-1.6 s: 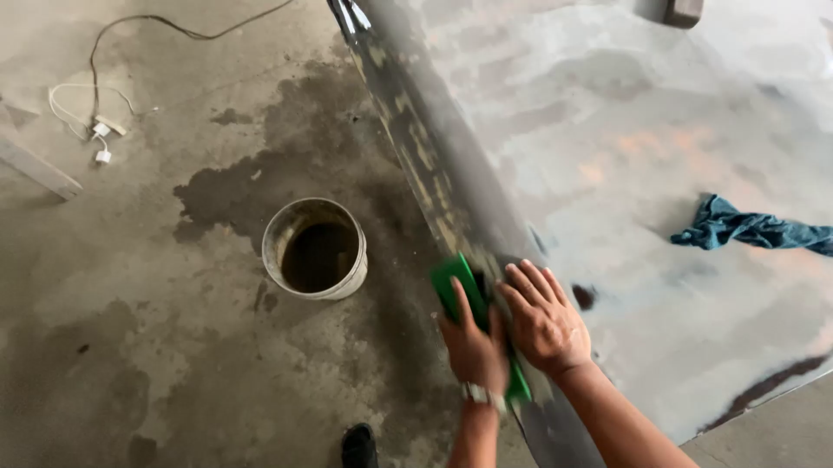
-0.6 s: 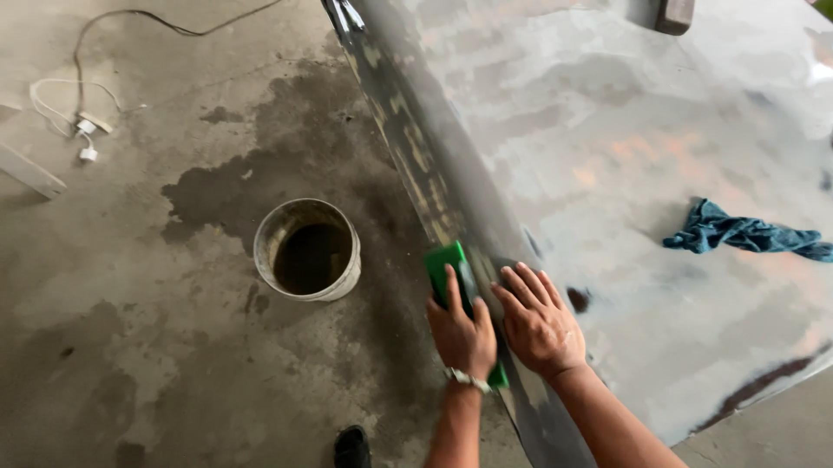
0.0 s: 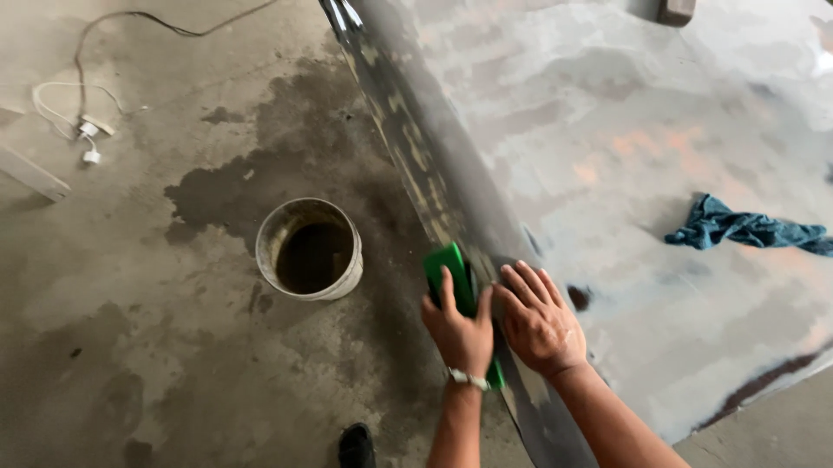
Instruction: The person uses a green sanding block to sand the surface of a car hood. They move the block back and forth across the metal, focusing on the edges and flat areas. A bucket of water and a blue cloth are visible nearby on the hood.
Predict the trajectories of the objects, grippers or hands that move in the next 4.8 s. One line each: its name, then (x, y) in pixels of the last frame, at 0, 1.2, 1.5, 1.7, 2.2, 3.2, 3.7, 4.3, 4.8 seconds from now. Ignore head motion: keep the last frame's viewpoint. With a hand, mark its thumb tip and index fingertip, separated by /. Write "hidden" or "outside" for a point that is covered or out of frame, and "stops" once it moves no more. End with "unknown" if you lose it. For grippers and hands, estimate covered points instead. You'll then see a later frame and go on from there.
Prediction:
green sanding block with sandpaper: (463, 317) (476, 364) (455, 295) (471, 356) (474, 357) (454, 295) (443, 274) (392, 126) (387, 129)
left hand: (481, 291)/(442, 270) (493, 338)/(462, 312) (463, 265)/(433, 251) (483, 317)/(456, 297) (485, 323)/(458, 302) (469, 265)/(434, 247) (453, 247)/(421, 232) (399, 99)/(375, 91) (394, 108)/(371, 100)
right hand: (505, 310)/(497, 282) (507, 312)/(494, 285) (507, 312)/(495, 285) (506, 316)/(497, 287) (505, 317)/(496, 286) (520, 328)/(505, 292) (474, 274)/(466, 235) (404, 104)/(398, 82) (403, 109)/(399, 84)

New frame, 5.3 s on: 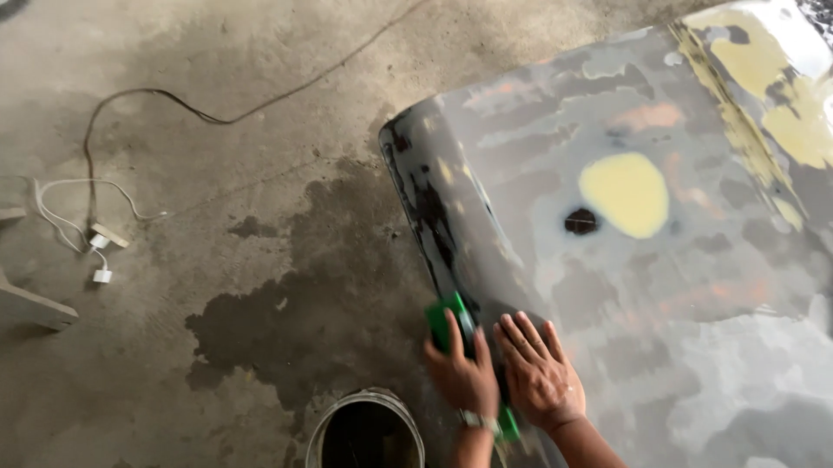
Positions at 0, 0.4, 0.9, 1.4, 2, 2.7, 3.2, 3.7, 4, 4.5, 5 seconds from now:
green sanding block with sandpaper: (474, 368) (472, 381) (443, 312) (450, 316) (458, 341) (462, 359) (439, 305) (424, 258) (398, 187) (424, 294) (401, 207)
left hand: (479, 333)/(448, 314) (481, 340)/(449, 319) (453, 278)/(422, 260) (461, 287)/(430, 269) (468, 307)/(438, 288) (472, 321)/(439, 303) (448, 274)/(418, 259) (434, 227)/(409, 211) (406, 155)/(381, 143) (444, 266)/(419, 244) (413, 173)/(387, 160)
right hand: (508, 362)/(499, 325) (508, 366)/(500, 328) (509, 365)/(500, 329) (508, 363)/(501, 325) (511, 366)/(504, 327) (507, 372)/(499, 331) (456, 262)/(443, 231) (453, 252)/(443, 218) (448, 248)/(442, 210) (453, 245)/(445, 216) (454, 239)/(443, 211)

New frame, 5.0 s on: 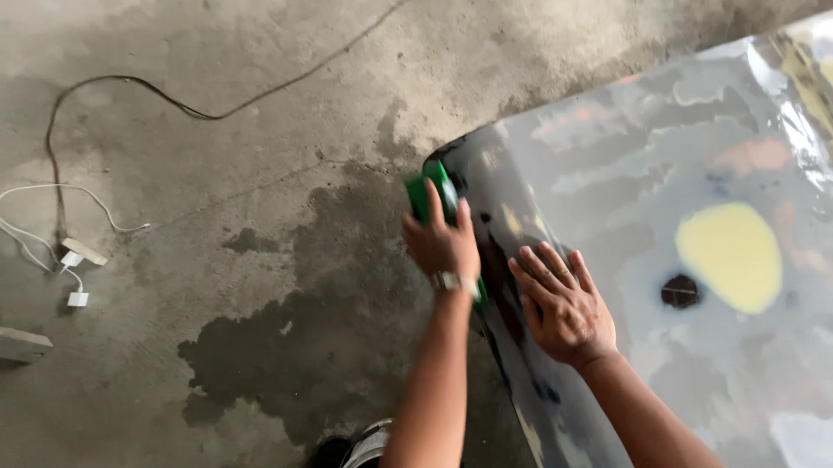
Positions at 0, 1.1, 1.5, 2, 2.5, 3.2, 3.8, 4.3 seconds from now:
green sanding block with sandpaper: (445, 239) (539, 451) (529, 457) (553, 425) (553, 392) (553, 380) (638, 433) (637, 421)
left hand: (462, 198)/(427, 179) (574, 442)/(515, 391) (571, 448)/(483, 399) (530, 428)/(502, 378) (496, 312)/(470, 275) (520, 374)/(492, 336) (548, 385)/(503, 337) (568, 423)/(527, 376)
right hand: (526, 295)/(513, 259) (528, 289)/(518, 253) (538, 387)/(535, 349) (555, 412)/(569, 356) (566, 378)/(580, 330) (570, 369)/(585, 316) (650, 416)/(673, 367) (660, 404)/(681, 362)

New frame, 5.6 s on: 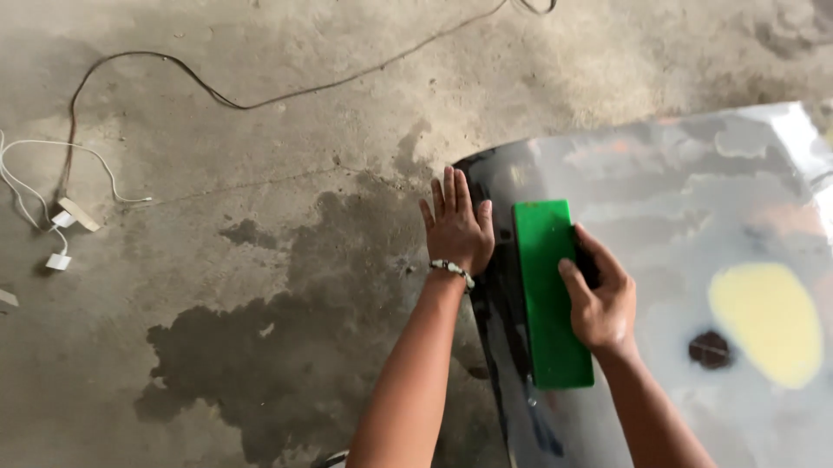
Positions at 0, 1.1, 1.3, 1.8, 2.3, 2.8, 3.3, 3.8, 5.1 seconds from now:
green sanding block with sandpaper: (552, 294) (548, 295) (550, 294) (550, 294) (550, 294) (552, 295) (550, 295) (550, 294) (545, 349)
left hand: (486, 201)/(456, 170) (485, 224)/(451, 192) (490, 261)/(455, 228) (509, 321)/(477, 284) (516, 334)/(478, 292) (511, 312)/(482, 275) (516, 333)/(483, 293) (526, 379)/(496, 335) (513, 407)/(502, 364)
right hand: (565, 264)/(578, 229) (562, 263)/(572, 231) (561, 264)/(572, 232) (562, 263)/(572, 231) (563, 265)/(573, 232) (565, 265)/(576, 233) (565, 266)/(574, 235) (566, 266)/(575, 235) (554, 329)/(568, 289)

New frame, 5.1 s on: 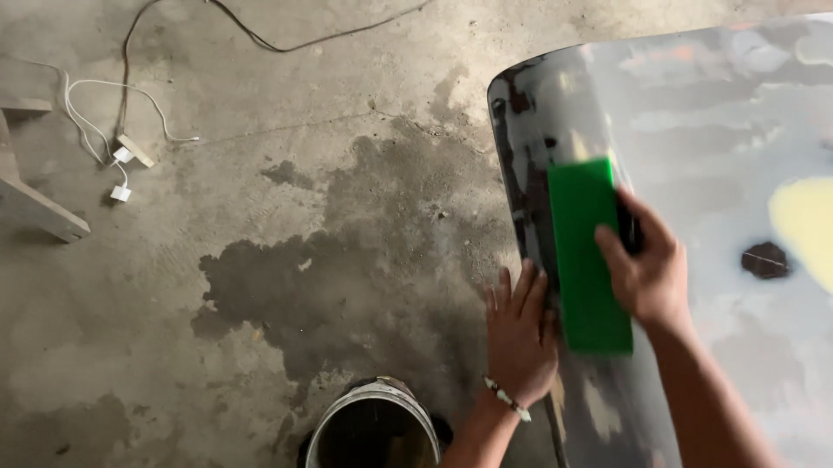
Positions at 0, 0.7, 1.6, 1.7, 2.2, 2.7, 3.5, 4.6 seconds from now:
green sanding block with sandpaper: (590, 256) (569, 283) (560, 292) (559, 292) (574, 300) (523, 325) (547, 300) (565, 296)
left hand: (553, 311)/(542, 274) (601, 299)/(538, 244) (588, 285)/(521, 250) (581, 281)/(518, 250) (622, 284)/(539, 246) (549, 304)/(501, 288) (558, 275)/(528, 271) (587, 270)/(533, 241)
right hand: (601, 233)/(619, 194) (652, 229)/(644, 218) (616, 257)/(613, 244) (622, 256)/(615, 245) (633, 263)/(609, 247) (599, 263)/(596, 251) (607, 255)/(601, 244) (606, 250)/(609, 220)

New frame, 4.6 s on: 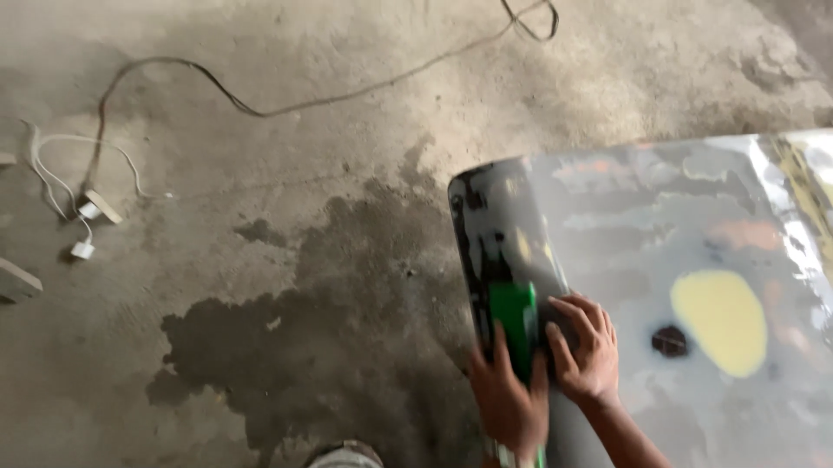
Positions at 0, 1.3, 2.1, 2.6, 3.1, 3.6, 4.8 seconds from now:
green sanding block with sandpaper: (518, 369) (514, 383) (496, 333) (507, 358) (510, 375) (506, 377) (488, 330)
left hand: (536, 345)/(490, 317) (542, 378)/(495, 340) (517, 309)/(475, 284) (532, 345)/(486, 312) (537, 368)/(489, 330) (532, 360)/(486, 322) (512, 307)/(470, 279)

